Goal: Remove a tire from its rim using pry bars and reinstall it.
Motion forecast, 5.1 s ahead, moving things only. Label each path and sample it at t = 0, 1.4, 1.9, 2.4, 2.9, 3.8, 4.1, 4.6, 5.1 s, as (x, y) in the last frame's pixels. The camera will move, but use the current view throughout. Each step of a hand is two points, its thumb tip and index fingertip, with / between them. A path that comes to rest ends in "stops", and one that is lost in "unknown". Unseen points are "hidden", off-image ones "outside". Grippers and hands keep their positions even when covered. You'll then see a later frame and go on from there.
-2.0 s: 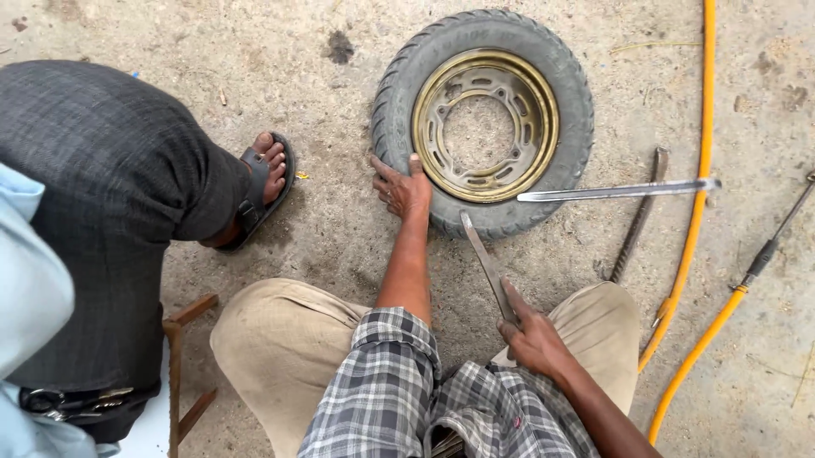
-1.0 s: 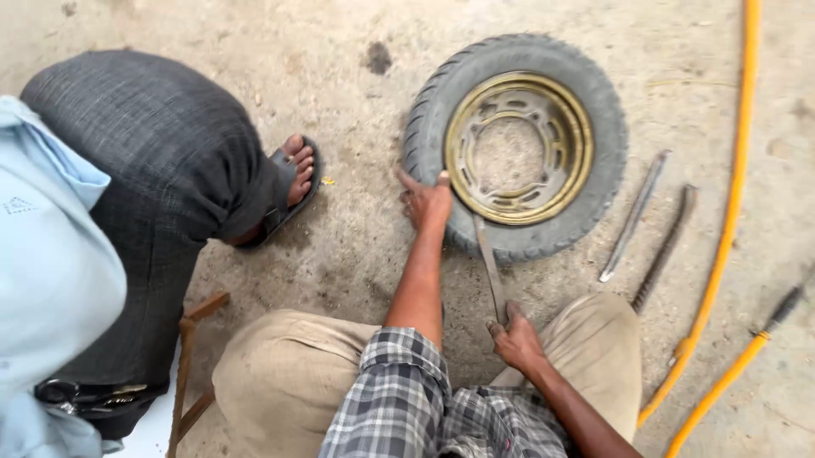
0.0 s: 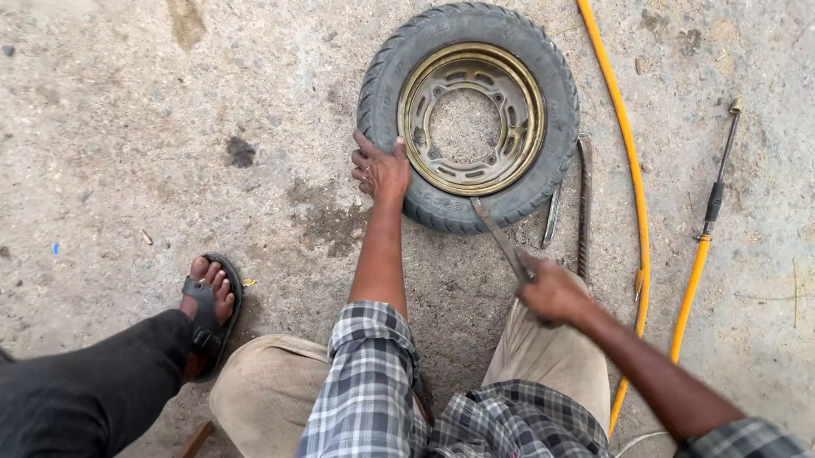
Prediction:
small tire on gold metal rim: (467, 118) (452, 113) (443, 124) (443, 106) (460, 118) (481, 110) (475, 112) (483, 116) (477, 98)
flat dark steel pry bar: (509, 252) (516, 254) (459, 261) (469, 243) (510, 266) (452, 241) (453, 244) (439, 247) (409, 218)
left hand: (401, 141)/(351, 132) (381, 165)/(334, 182) (360, 157)/(319, 166) (364, 142)/(319, 148) (402, 183)/(364, 206) (397, 165)/(344, 163) (397, 158)/(347, 155) (409, 164)/(358, 158) (392, 155)/(340, 147)
right hand: (518, 287)/(524, 249) (545, 285)/(525, 244) (463, 288)/(476, 264) (483, 278)/(484, 248) (524, 299)/(522, 255) (451, 275)/(466, 265) (458, 284)/(473, 267) (430, 271)/(441, 270) (359, 254)/(373, 262)

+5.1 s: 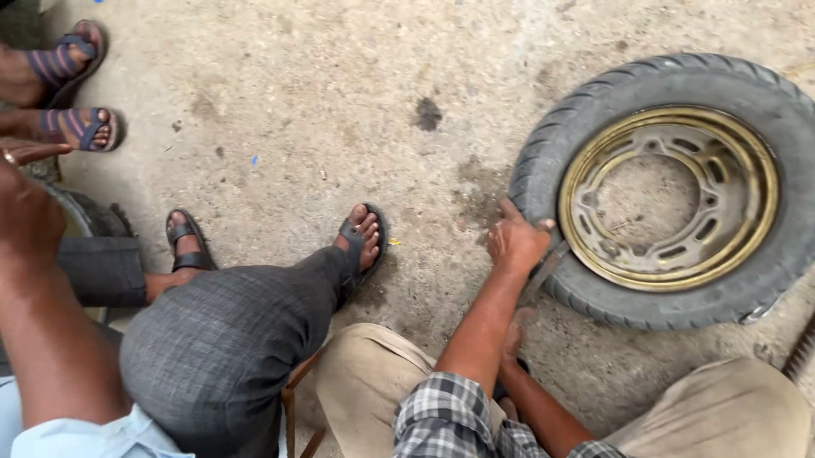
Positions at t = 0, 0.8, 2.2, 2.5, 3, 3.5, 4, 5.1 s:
small tire on gold metal rim: (669, 193) (625, 194) (671, 233) (666, 202) (651, 142) (668, 144) (627, 192) (602, 218)
flat dark steel pry bar: (536, 282) (547, 331) (725, 322) (788, 228) (767, 233) (736, 270) (729, 329) (679, 390)
left hand: (546, 221)/(495, 196) (525, 216)/(480, 192) (730, 200)/(700, 109) (705, 162)/(703, 33) (739, 27)/outside (624, 255)/(635, 186) (605, 294)/(599, 228) (514, 252)/(471, 249)
right hand: (474, 300)/(482, 310) (535, 367)/(535, 361) (685, 327)/(693, 316) (727, 244)/(748, 229) (731, 233)/(734, 240) (698, 273)/(719, 270) (705, 341)/(703, 323) outside/(695, 403)

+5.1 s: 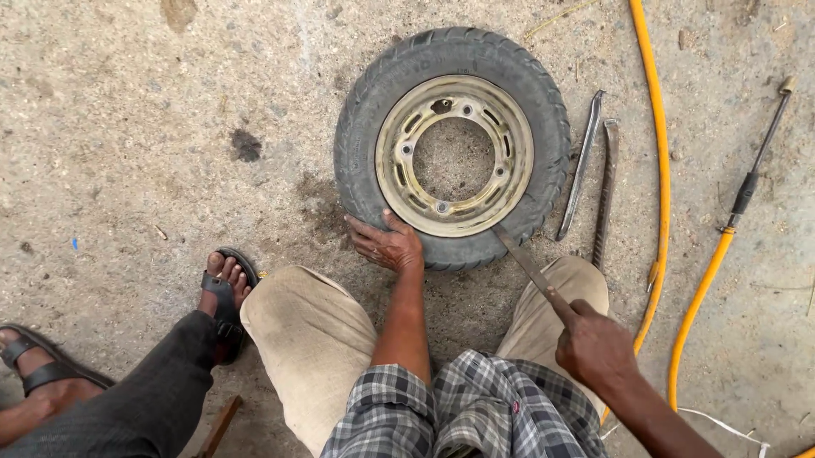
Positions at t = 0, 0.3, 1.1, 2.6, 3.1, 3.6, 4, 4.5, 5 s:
small tire on gold metal rim: (452, 150) (456, 146) (460, 142) (484, 148) (480, 146) (481, 143) (471, 154) (475, 146) (475, 148)
flat dark steel pry bar: (541, 282) (512, 282) (519, 272) (511, 269) (523, 270) (517, 279) (552, 282) (544, 265) (597, 280)
left hand: (385, 207)/(344, 216) (388, 203)/(347, 212) (399, 196)/(353, 202) (425, 197)/(379, 201) (418, 201)/(385, 216) (420, 204)/(384, 218) (413, 205)/(375, 219) (414, 209)/(376, 222) (417, 200)/(376, 211)
right hand: (575, 330)/(554, 289) (508, 331)/(522, 296) (519, 318)/(536, 286) (529, 300)/(525, 276) (551, 300)/(543, 280) (541, 314)/(532, 284) (575, 311)/(573, 290) (555, 295)/(549, 275) (614, 317)/(609, 294)

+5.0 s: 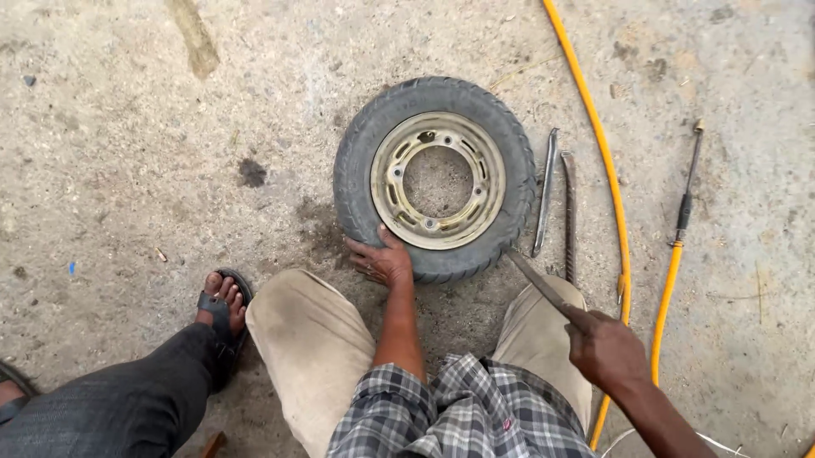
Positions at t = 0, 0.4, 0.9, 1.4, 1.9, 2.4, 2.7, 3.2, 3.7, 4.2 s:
small tire on gold metal rim: (434, 179) (470, 184) (438, 132) (414, 157) (405, 136) (562, 211) stops
flat dark steel pry bar: (551, 294) (598, 211) (558, 191) (535, 209) (541, 213) (573, 228) (708, 383) outside outside outside
chrome tire lever with hooked tip: (545, 192) (545, 192) (545, 195) (526, 205) (531, 209) (564, 238) (709, 401) outside outside outside
left hand: (383, 230)/(344, 243) (415, 229)/(371, 222) (409, 227)/(361, 223) (407, 238)/(362, 231) (410, 242)/(364, 240) (405, 288)/(362, 270) outside outside outside outside
right hand: (569, 326)/(564, 305) (590, 248)/(599, 241) (534, 232)/(555, 229) (500, 243)/(544, 230) (498, 251)/(544, 243) (544, 272)/(571, 263) (704, 450)/(729, 423) outside outside outside

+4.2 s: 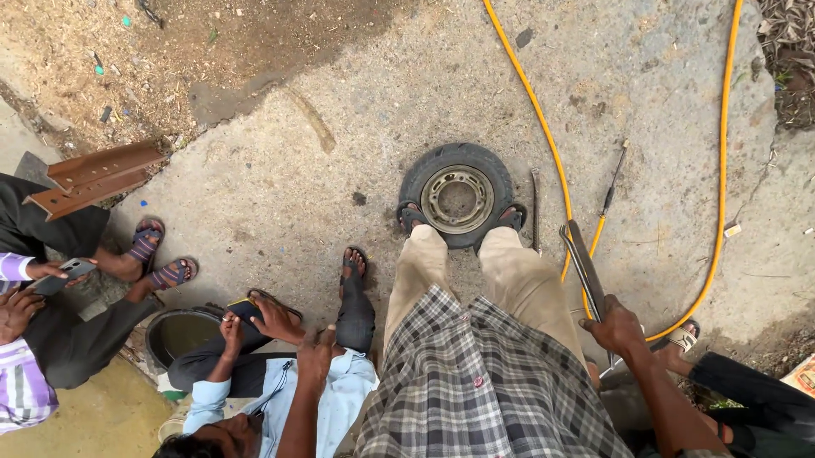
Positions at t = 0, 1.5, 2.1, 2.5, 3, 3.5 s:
flat dark steel pry bar: (591, 276) (641, 275) (638, 268) (623, 233) (650, 264) (633, 237)
chrome tire lever with hooked tip: (585, 288) (637, 286) (632, 281) (620, 247) (648, 277) (632, 250)
left hand: (332, 327)/(331, 331) (359, 244)/(347, 241) (361, 226)/(356, 224) (355, 236)/(348, 235) (391, 210)/(384, 212) (385, 233)/(382, 234)
right hand: (583, 323)/(605, 311) (627, 323)/(650, 315) (621, 311)/(645, 303) (617, 289)/(639, 280) (633, 298)/(658, 294) (620, 291)/(640, 279)

